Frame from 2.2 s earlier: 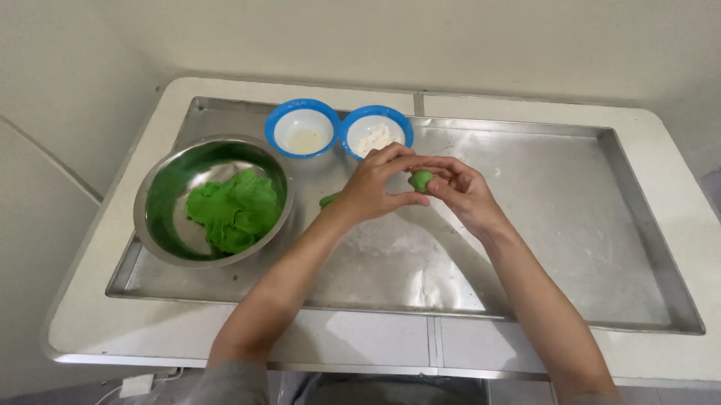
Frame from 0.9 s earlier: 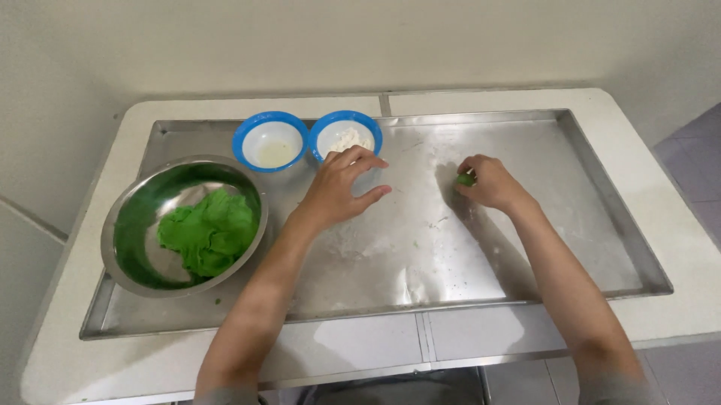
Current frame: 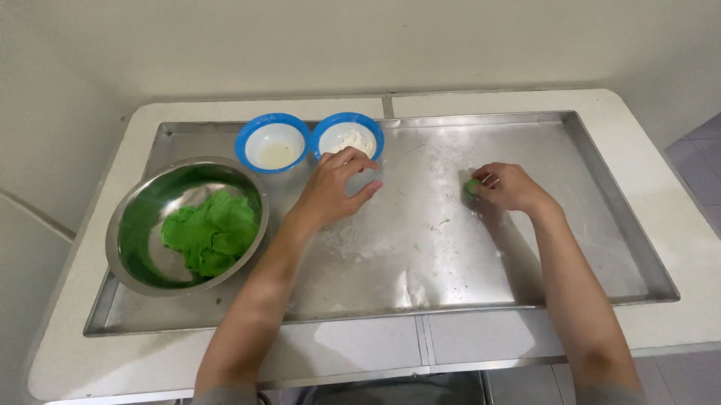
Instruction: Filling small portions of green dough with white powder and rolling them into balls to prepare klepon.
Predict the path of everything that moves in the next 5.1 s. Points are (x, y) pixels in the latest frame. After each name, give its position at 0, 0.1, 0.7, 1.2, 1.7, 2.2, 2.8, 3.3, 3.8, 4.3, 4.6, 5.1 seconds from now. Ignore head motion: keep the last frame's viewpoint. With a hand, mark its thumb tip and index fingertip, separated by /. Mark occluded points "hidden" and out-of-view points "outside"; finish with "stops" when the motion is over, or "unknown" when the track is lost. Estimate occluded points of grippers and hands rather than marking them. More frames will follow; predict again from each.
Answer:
left hand: (378, 182)/(379, 169) (376, 181)/(377, 167) (327, 185)/(320, 190) (338, 193)/(320, 209) (339, 194)/(321, 210) (343, 195)/(323, 209) (343, 194)/(322, 210) (343, 196)/(322, 211) (342, 191)/(320, 211) (343, 194)/(323, 213) (341, 197)/(323, 212) (340, 199)/(322, 212)
right hand: (474, 190)/(477, 175) (473, 191)/(475, 177) (421, 161)/(419, 151) (365, 148)/(364, 143) (353, 141)/(351, 138) (447, 161)/(441, 156) (457, 184)/(456, 181) (463, 175)/(461, 173) (359, 140)/(359, 139) (358, 144)/(359, 145) (353, 147)/(358, 146) (369, 147)/(370, 135)

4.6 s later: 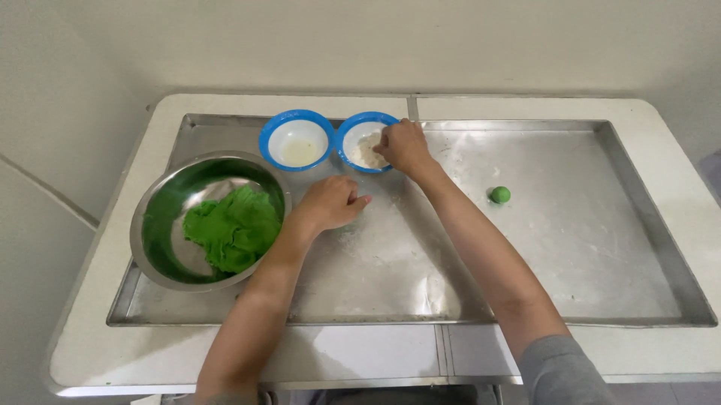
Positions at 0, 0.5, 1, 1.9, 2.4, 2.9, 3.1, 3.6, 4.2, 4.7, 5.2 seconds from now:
small green dough ball: (500, 195) (500, 195) (501, 192) (489, 194) (484, 195) (483, 195) (489, 189) (486, 192) stops
right hand: (377, 148)/(383, 146) (396, 149)/(397, 136) (494, 206)/(492, 182) (490, 205)/(484, 191) (489, 208)/(481, 189) (487, 207)/(480, 190) (492, 202)/(488, 184) (487, 203)/(485, 187) (482, 205)/(478, 190) (487, 205)/(487, 189) (453, 166)/(453, 161)

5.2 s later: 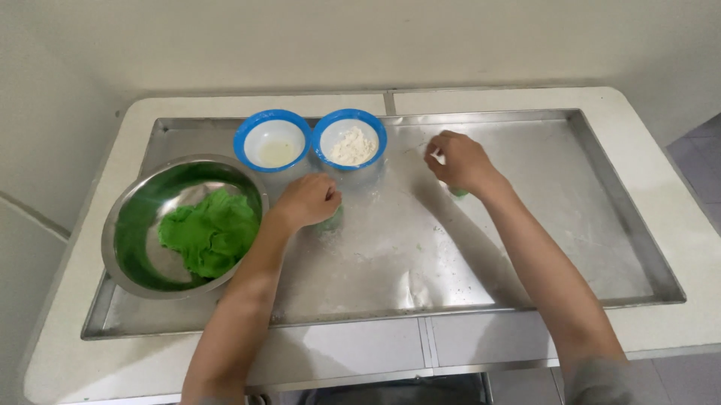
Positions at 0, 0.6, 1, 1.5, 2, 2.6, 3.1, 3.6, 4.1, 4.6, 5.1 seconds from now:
left hand: (337, 197)/(325, 208) (339, 199)/(336, 194) stops
right hand: (428, 160)/(429, 154) (358, 151)/(360, 135) (355, 145)/(357, 141) (410, 151)/(411, 147) (472, 181)/(472, 178) (468, 183)/(469, 181) (467, 184)/(469, 185) (467, 183)/(467, 182) (469, 181)/(472, 176) (466, 185)/(466, 181) (467, 184)/(468, 180)

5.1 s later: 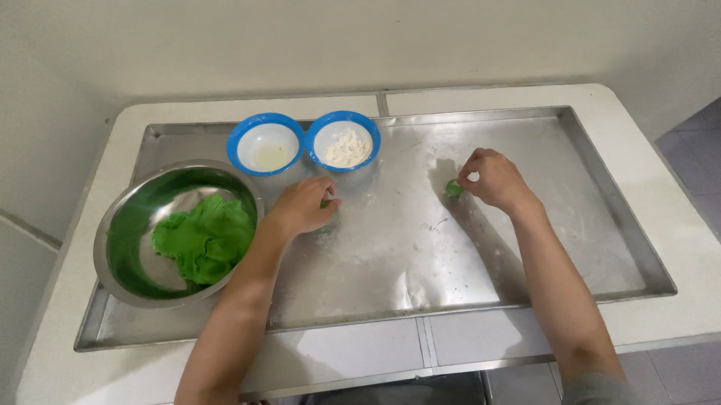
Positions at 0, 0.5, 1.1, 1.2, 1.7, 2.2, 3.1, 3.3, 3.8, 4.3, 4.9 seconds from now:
right hand: (461, 182)/(462, 179) (460, 185)/(460, 183) (429, 173)/(429, 169) (403, 160)/(404, 158) (350, 142)/(351, 140) (444, 164)/(446, 159) (464, 180)/(464, 175) (459, 184)/(463, 176) stops

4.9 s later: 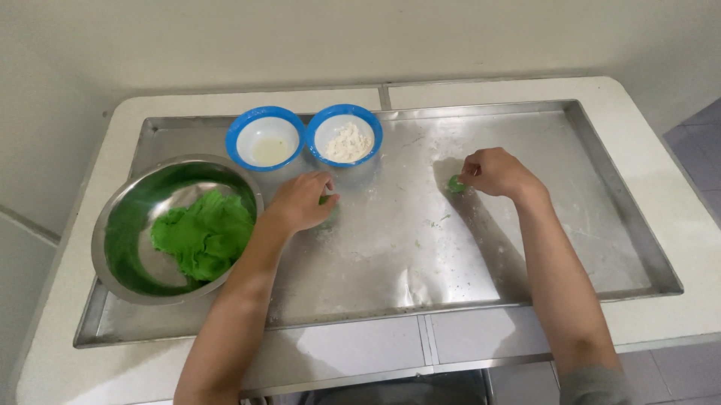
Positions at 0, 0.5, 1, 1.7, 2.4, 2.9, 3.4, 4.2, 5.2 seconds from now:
lump of green dough: (321, 202) (325, 204) (328, 203) (391, 186) (371, 184) (382, 180) (387, 187) (377, 193) (380, 162)
left hand: (336, 196)/(331, 194) (329, 216)/(323, 195) (327, 209)/(325, 201) (390, 213)/(387, 160) (368, 167)/(368, 184) (383, 175)/(385, 163) (385, 185)/(377, 192) (374, 171)/(367, 189) (343, 144)/(345, 160)
right hand: (462, 179)/(467, 176) (459, 166)/(459, 157) (393, 212)/(390, 200) (391, 192)/(391, 171) (397, 192)/(383, 181) (393, 192)/(380, 179) (394, 196)/(389, 180) (397, 198)/(390, 190) (424, 156)/(419, 148)

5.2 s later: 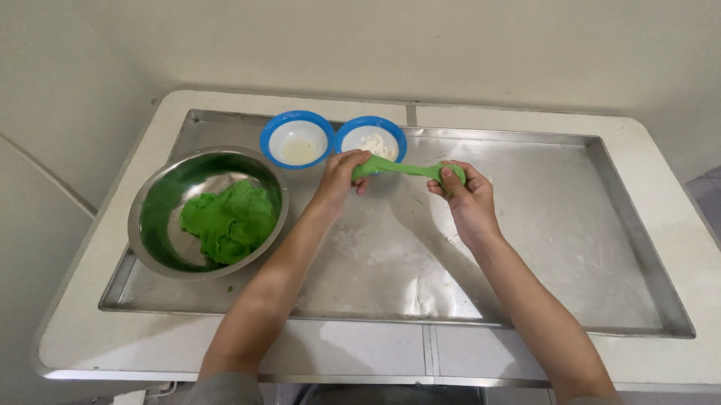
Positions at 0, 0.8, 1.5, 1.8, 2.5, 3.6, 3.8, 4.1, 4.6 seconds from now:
lump of green dough: (406, 170) (404, 201) (413, 199) (411, 196) (399, 200) (326, 210) stops
small rough green dough portion: hidden hidden hidden hidden hidden (422, 205) (420, 205) (410, 199) (402, 190)
left hand: (371, 151)/(370, 166) (387, 190)/(382, 208) (411, 212)/(397, 208) (409, 200)/(398, 195) (395, 213)/(388, 218) (415, 215)/(422, 187) (421, 219)/(430, 195) (417, 216)/(422, 181) (411, 202)/(416, 178)
right hand: (445, 171)/(442, 163) (424, 185)/(412, 185) (416, 193)/(417, 179) (406, 216)/(413, 179) (425, 195)/(421, 185) (425, 212)/(421, 177) (424, 216)/(417, 174) (414, 207)/(417, 201) (420, 207)/(411, 192)

